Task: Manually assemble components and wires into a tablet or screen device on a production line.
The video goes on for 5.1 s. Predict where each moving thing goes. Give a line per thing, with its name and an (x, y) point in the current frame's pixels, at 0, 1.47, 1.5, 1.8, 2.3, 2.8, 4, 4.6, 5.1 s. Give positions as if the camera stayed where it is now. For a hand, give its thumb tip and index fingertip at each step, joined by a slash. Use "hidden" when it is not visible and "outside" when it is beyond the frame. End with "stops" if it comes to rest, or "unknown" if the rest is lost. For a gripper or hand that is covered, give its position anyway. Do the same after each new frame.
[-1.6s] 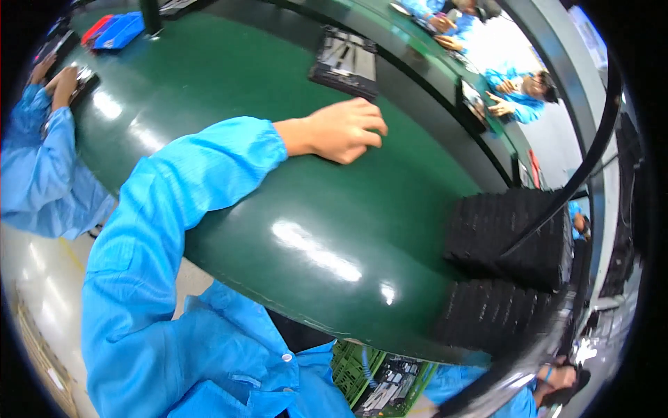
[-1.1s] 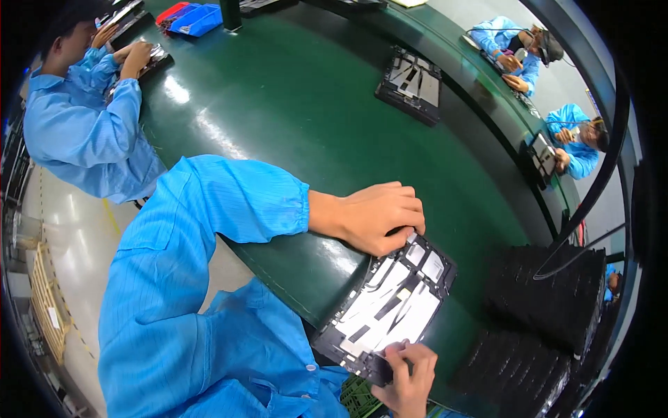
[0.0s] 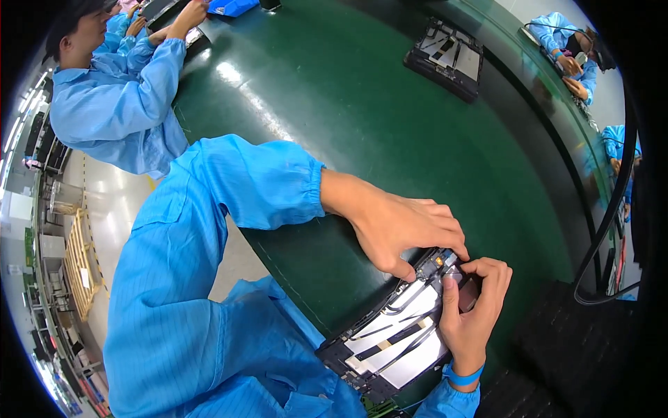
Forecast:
open tablet assembly on black foam tray: (397, 322) (393, 322) (393, 322) (392, 321) (391, 321) (400, 320) (405, 299) (387, 315) (385, 312)
left hand: (400, 273)/(457, 259) (393, 273)/(402, 269) (393, 274)/(403, 270) (387, 289)/(407, 271) (385, 302)/(408, 270) (387, 300)/(410, 273) (399, 267)/(404, 256) (378, 291)/(396, 289) (362, 324)/(387, 329)
right hand: (447, 278)/(461, 277) (440, 289)/(457, 300) (439, 289)/(457, 300) (436, 300)/(452, 307) (432, 307)/(444, 310) (442, 297)/(455, 303) (448, 319)/(455, 325) (441, 326)/(450, 330) (439, 329)/(446, 333)

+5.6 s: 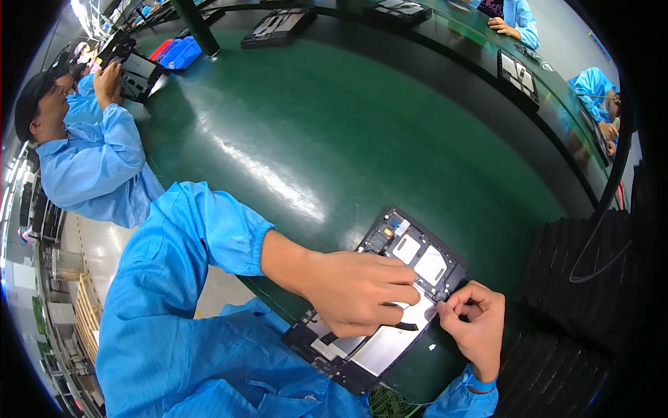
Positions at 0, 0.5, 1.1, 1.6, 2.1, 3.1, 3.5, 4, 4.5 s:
left hand: (368, 324)/(380, 318) (368, 323)/(389, 324) (380, 331)/(406, 318) (382, 332)/(408, 319) (390, 332)/(403, 319) (397, 332)/(405, 313) (395, 330)/(406, 313) (397, 332)/(404, 313) (396, 318)/(400, 303)
right hand: (437, 308)/(445, 310) (437, 310)/(446, 311) (436, 310)/(445, 311) (436, 311)/(444, 312) (446, 294)/(450, 299) (435, 273)/(445, 268) (436, 273)/(444, 261) (442, 306)/(458, 245) (439, 300)/(461, 242)

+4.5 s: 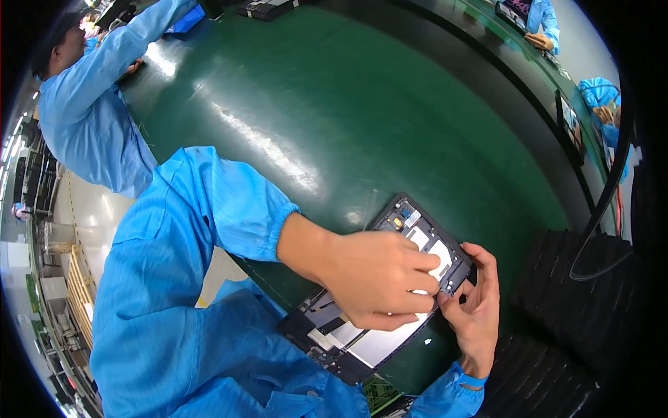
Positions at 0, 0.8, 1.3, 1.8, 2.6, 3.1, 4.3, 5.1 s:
open tablet assembly on black foam tray: (379, 293) (376, 296) (354, 301) (363, 297) stops
left hand: (399, 311)/(404, 298) (371, 228)/(381, 215) (362, 272)/(365, 283) (298, 330)/(295, 291) (311, 322)/(304, 283) (323, 308)/(315, 272) (321, 306)/(317, 270) (334, 291)/(342, 260)
right hand: (438, 296)/(465, 244) (456, 287)/(483, 242) (360, 281)/(373, 272) (367, 292)/(381, 293) (369, 275)/(382, 268) (368, 271)/(386, 270) (379, 263)/(388, 258) (385, 246)/(393, 240)

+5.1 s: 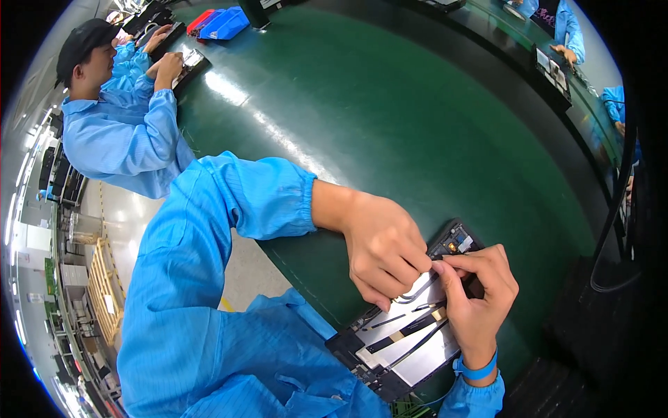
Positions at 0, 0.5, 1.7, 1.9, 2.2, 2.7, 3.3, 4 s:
open tablet assembly on black foam tray: (413, 317) (410, 318) (406, 319) (406, 320) (410, 315) (414, 325) (495, 213) (503, 120)
left hand: (386, 310)/(395, 278) (398, 303)/(410, 269) (409, 293)/(407, 256) (411, 289)/(418, 259) (421, 283)/(425, 258) (340, 374)/(367, 379) (438, 262)/(462, 275) (470, 164)/(486, 167)
right hand: (438, 266)/(448, 260) (445, 264)/(453, 258) (446, 268)/(454, 264) (448, 267)/(456, 265) (451, 263)/(460, 263) (484, 258)/(491, 242) outside unknown

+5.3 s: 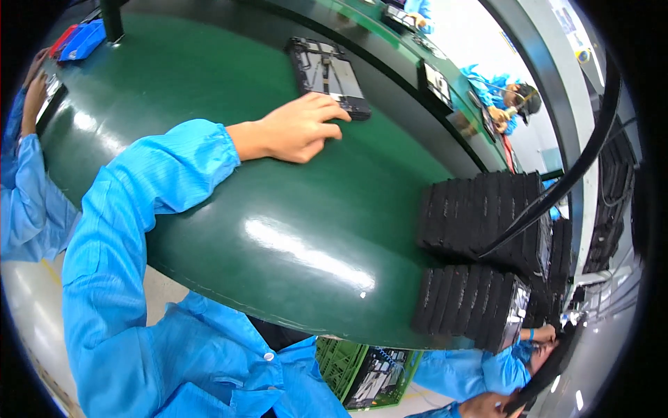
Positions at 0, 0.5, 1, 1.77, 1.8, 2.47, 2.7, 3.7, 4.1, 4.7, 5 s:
open tablet assembly on black foam tray: (328, 77) (330, 94) stops
open tablet assembly on black foam tray: (545, 371) (426, 303) (331, 276) (321, 269) (321, 269) (325, 271) (325, 271) (336, 271) (339, 272) (346, 276) (348, 279)
left hand: (316, 138)/(333, 136) (329, 203)/(352, 201) (329, 213)/(347, 195) (298, 224)/(329, 200) (301, 221)/(330, 199) (311, 235)/(341, 210) (316, 234)/(340, 210) (324, 240)/(353, 216) (325, 241)/(356, 217) (335, 243)/(368, 220) (336, 246)/(368, 225)
right hand: (518, 398)/(518, 408) (435, 371)/(451, 373) (348, 338)/(348, 323) (369, 237)/(373, 201) (370, 235)/(373, 200) (347, 220)/(353, 218) (346, 220)/(354, 219) (356, 217)/(362, 219) (355, 230)/(362, 229) (363, 247)/(369, 243) (364, 251)/(369, 246)

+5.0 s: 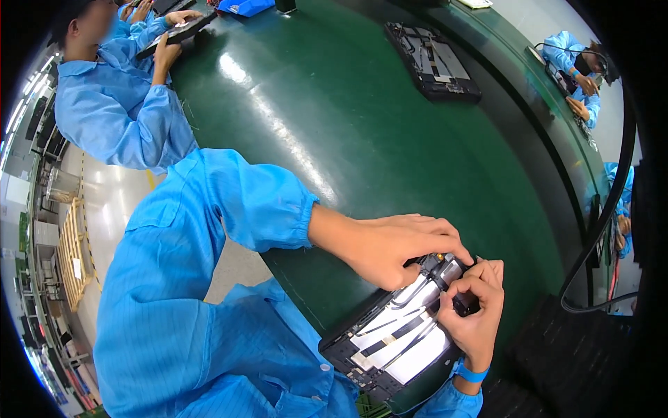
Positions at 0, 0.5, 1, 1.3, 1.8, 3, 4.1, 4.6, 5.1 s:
open tablet assembly on black foam tray: (401, 324) (405, 318) (405, 311) (407, 312) (411, 314) stops
left hand: (409, 272)/(462, 262) (413, 272)/(440, 266) (398, 273)/(417, 267) (400, 288)/(423, 268) (393, 296)/(417, 274) (397, 328)/(429, 337) (410, 355)/(444, 336) (415, 351)/(434, 331) (427, 353)/(442, 332)
right hand: (444, 301)/(453, 296) (444, 305)/(452, 301) (439, 304)/(447, 299) (440, 306)/(448, 302) (451, 310)/(458, 310) (470, 320)/(476, 331) (469, 319)/(472, 329) (478, 308)/(479, 318) (480, 297)/(483, 301)

